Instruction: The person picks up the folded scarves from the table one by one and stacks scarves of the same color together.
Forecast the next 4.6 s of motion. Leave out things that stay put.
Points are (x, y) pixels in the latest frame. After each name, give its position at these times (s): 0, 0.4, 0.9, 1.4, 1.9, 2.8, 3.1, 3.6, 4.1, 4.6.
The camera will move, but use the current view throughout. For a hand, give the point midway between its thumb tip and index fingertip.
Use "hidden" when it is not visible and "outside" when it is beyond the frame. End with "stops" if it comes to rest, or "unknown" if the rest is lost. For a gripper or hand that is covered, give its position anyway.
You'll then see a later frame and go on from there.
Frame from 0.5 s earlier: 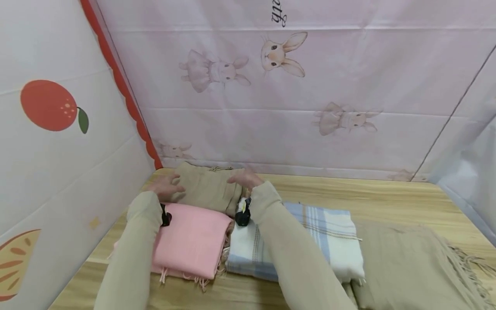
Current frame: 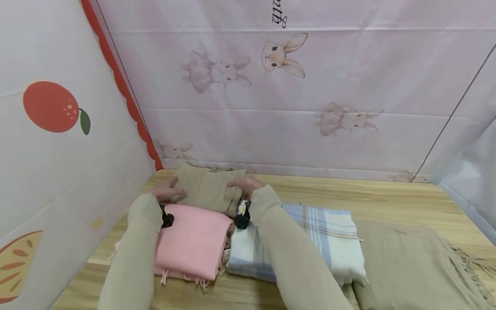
folded beige scarf: (208, 189) (208, 189) (205, 188) (207, 189) (209, 188) (207, 185) (208, 181) (217, 176) (224, 175) (231, 173)
left hand: (179, 184) (176, 184) (175, 186) (178, 186) (182, 188) (177, 179) (178, 175) (185, 171) (192, 172) (196, 168)
right hand: (231, 181) (231, 183) (224, 185) (228, 190) (229, 189) (227, 182) (232, 175) (243, 167) (253, 165) (261, 164)

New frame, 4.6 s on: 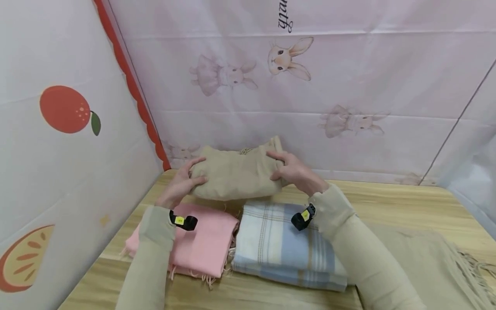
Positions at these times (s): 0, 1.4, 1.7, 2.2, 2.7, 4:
folded beige scarf: (236, 173) (270, 177) (277, 180) (291, 185) (301, 187) (340, 197)
left hand: (204, 167) (230, 169) (235, 170) (247, 174) (258, 176) (287, 186)
right hand: (266, 165) (300, 172) (308, 174) (323, 180) (337, 184) (377, 195)

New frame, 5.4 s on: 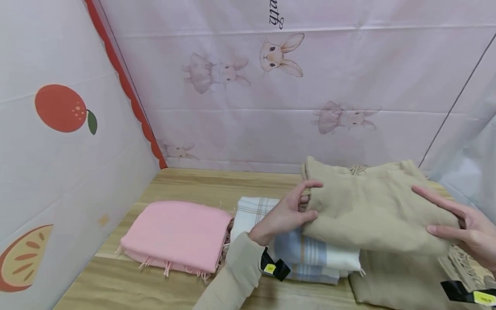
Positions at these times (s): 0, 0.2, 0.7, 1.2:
folded beige scarf: (371, 208) (381, 213) (400, 222) (413, 229)
left hand: (317, 200) (325, 205) (339, 214) (353, 221)
right hand: (414, 206) (423, 211) (439, 218) (457, 223)

